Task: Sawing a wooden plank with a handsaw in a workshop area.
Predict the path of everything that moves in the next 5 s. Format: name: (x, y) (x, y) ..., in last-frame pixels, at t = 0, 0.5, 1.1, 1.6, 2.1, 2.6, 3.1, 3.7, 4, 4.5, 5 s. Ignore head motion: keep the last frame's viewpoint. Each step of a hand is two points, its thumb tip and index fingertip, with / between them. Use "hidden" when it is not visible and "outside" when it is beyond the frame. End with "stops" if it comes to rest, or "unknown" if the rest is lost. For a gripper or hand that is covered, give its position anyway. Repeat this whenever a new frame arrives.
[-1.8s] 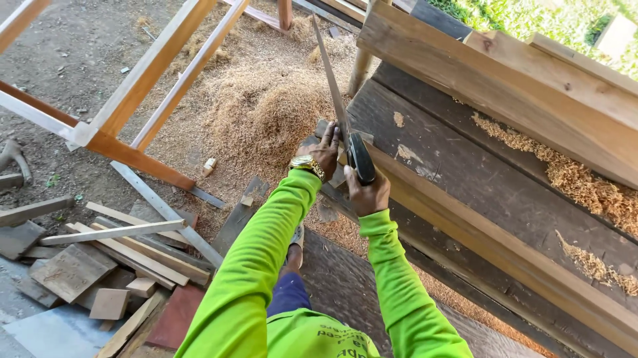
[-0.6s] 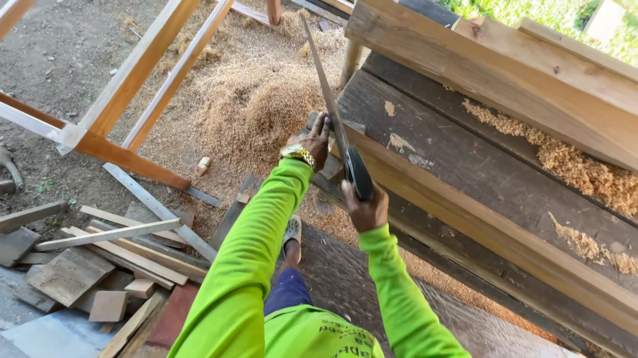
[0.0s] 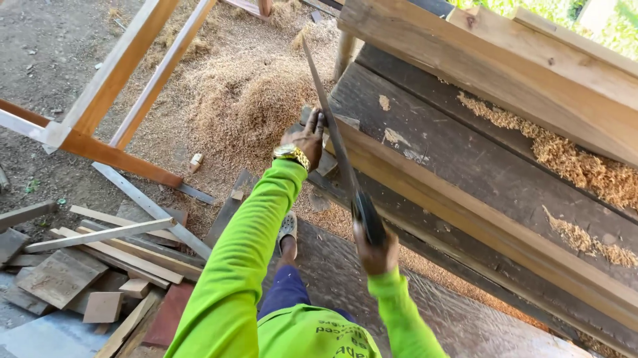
handsaw with black handle: (341, 149) (338, 148) (324, 101) (349, 186) (323, 101) (351, 191) (320, 94) (354, 202) (324, 100) (348, 180) (322, 97)
left hand: (305, 143)/(322, 115) (303, 142)/(323, 114) (310, 144)/(322, 115) (307, 139)/(322, 112) (314, 142)/(323, 114) (304, 141)/(322, 111) (309, 143)/(321, 115) (312, 130)/(315, 107) (307, 143)/(322, 114) (304, 139)/(320, 109) (309, 142)/(322, 114)
right hand: (356, 225)/(358, 216) (352, 228)/(353, 220) (341, 172)/(341, 167) (366, 274)/(367, 264) (338, 170)/(339, 168) (367, 279)/(370, 270) (335, 159)/(338, 160) (371, 290)/(373, 282) (340, 173)/(341, 171) (362, 268)/(364, 260) (340, 169)/(340, 172)

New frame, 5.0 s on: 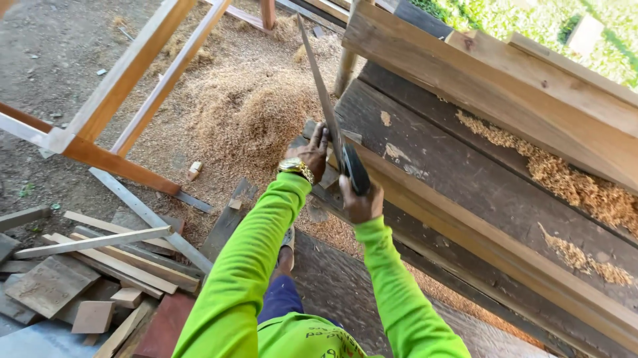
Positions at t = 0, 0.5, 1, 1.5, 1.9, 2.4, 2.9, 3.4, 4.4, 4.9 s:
handsaw with black handle: (330, 113) (352, 195) (329, 111) (353, 201) (334, 126) (324, 105) (352, 210) (326, 109) (325, 108) (353, 208)
left hand: (314, 156)/(327, 129) (309, 152)/(328, 126) (315, 153)/(330, 129) (313, 149)/(327, 125) (311, 150)/(329, 131) (314, 161)/(325, 128) (318, 139)/(317, 119) (306, 149)/(327, 128) (310, 150)/(325, 128) (315, 145)/(321, 121)
right hand: (345, 183)/(345, 187) (366, 280)/(366, 279) (342, 179)/(345, 176) (368, 292)/(370, 280) (348, 200)/(350, 194) (334, 169)/(342, 150) (367, 300)/(376, 276) (341, 177)/(345, 162) (340, 178)/(344, 167) (368, 298)/(373, 278)

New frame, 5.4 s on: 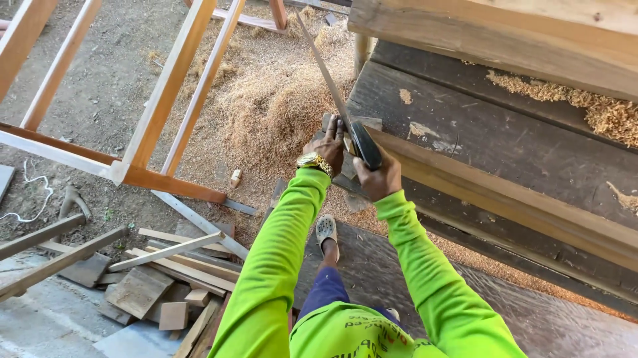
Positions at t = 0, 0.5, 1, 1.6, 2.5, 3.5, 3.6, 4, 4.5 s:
handsaw with black handle: (338, 99) (376, 192) (336, 104) (383, 203) (379, 200) (383, 201) (373, 174) (335, 103) (379, 199)
left hand: (330, 147)/(345, 121) (334, 133)/(335, 110) (321, 146)/(343, 124) (330, 139)/(341, 114) (328, 140)/(341, 114) (333, 136)/(332, 111) (332, 138)/(334, 113) (333, 147)/(340, 118) (330, 140)/(339, 112)
right hand: (361, 164)/(363, 147) (401, 278)/(406, 258) (359, 170)/(361, 154) (410, 294)/(416, 269) (408, 292)/(414, 268) (410, 293)/(415, 270) (399, 257)/(403, 238) (360, 169)/(361, 154) (406, 286)/(412, 262)

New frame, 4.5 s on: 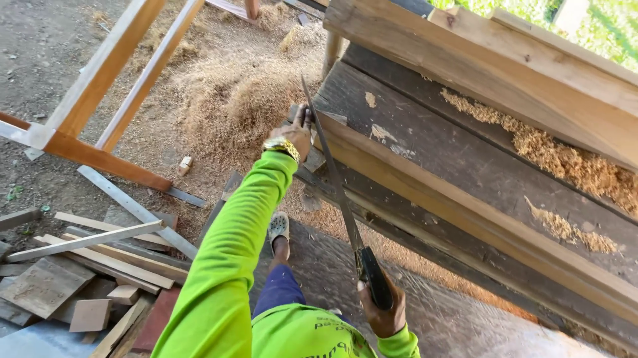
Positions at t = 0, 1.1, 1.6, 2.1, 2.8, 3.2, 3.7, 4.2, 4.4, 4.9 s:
handsaw with black handle: (342, 196) (331, 159) (323, 133) (325, 141) (342, 198) (311, 96) (338, 190) (306, 91) (317, 120) (336, 180)
right hand: (361, 282)/(368, 260) (349, 233)/(353, 215) (337, 208)/(341, 191) (343, 214)/(346, 197) (360, 283)/(366, 262) (328, 166)/(330, 153) (358, 276)/(364, 253) (321, 158)/(327, 141) (331, 188)/(335, 173) (352, 258)/(359, 236)

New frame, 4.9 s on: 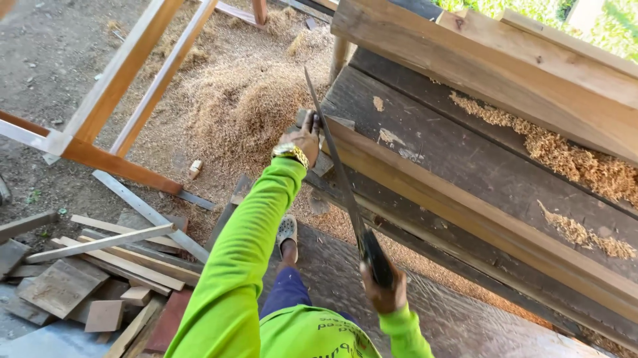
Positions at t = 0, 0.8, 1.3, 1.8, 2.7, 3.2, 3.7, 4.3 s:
handsaw with black handle: (345, 182) (348, 202) (315, 100) (349, 202) (347, 198) (314, 95) (349, 205) (323, 122)
right hand: (362, 260)/(368, 238) (367, 290)/(374, 266) (330, 159)/(335, 143) (367, 288)/(373, 270) (367, 285)/(373, 264) (328, 158)/(334, 143) (368, 290)/(376, 268) (335, 189)/(341, 170)

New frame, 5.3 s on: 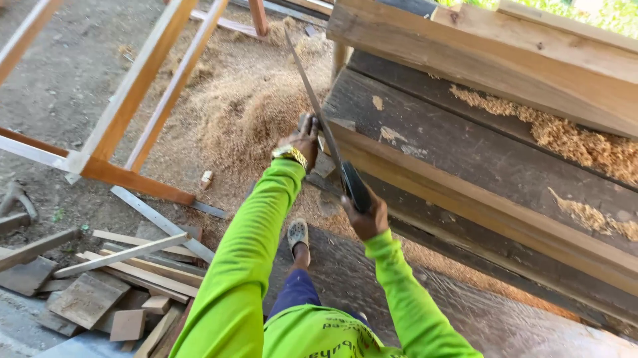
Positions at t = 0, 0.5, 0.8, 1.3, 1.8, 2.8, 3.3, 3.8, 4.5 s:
handsaw with black handle: (327, 131) (336, 155) (310, 94) (353, 202) (310, 99) (308, 95) (326, 134) (336, 155) (338, 168)
right hand: (345, 200)/(350, 183) (357, 225)/(361, 205) (329, 152)/(333, 136) (376, 283)/(384, 259) (329, 158)/(341, 138) (321, 155)/(326, 148) (344, 205)/(346, 201) (354, 222)/(356, 213) (359, 244)/(360, 241)

